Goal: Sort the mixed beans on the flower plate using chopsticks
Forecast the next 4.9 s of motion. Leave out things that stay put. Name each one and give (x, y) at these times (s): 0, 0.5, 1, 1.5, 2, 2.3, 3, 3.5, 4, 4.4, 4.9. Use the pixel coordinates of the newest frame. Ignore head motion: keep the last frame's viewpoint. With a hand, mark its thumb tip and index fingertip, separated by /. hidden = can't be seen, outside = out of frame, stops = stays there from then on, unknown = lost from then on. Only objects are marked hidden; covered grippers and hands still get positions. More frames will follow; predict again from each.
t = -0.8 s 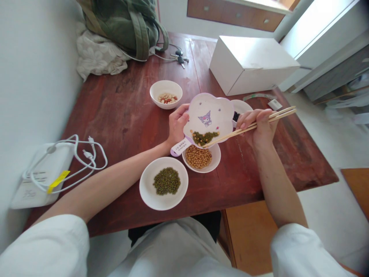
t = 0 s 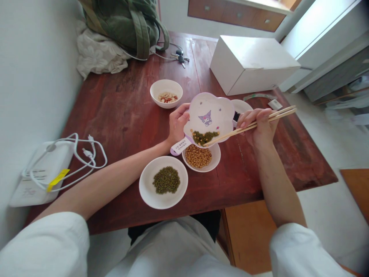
right hand: (266, 109)/(243, 129) (266, 109)/(243, 129) (267, 109)/(243, 128) (259, 108)/(239, 125) (256, 111)/(239, 126) (254, 112)/(239, 127) (256, 111)/(239, 126) (261, 109)/(242, 126) (258, 112)/(240, 128) (255, 112)/(238, 127) (258, 112)/(239, 128)

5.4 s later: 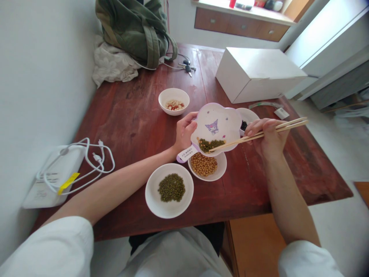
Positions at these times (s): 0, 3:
flower-shaped cartoon plate: (217, 129) (169, 152)
pair of wooden chopsticks: (259, 135) (224, 162)
left hand: (198, 120)/(202, 123) (145, 141)/(154, 147)
right hand: (269, 121)/(251, 136) (240, 152)/(214, 162)

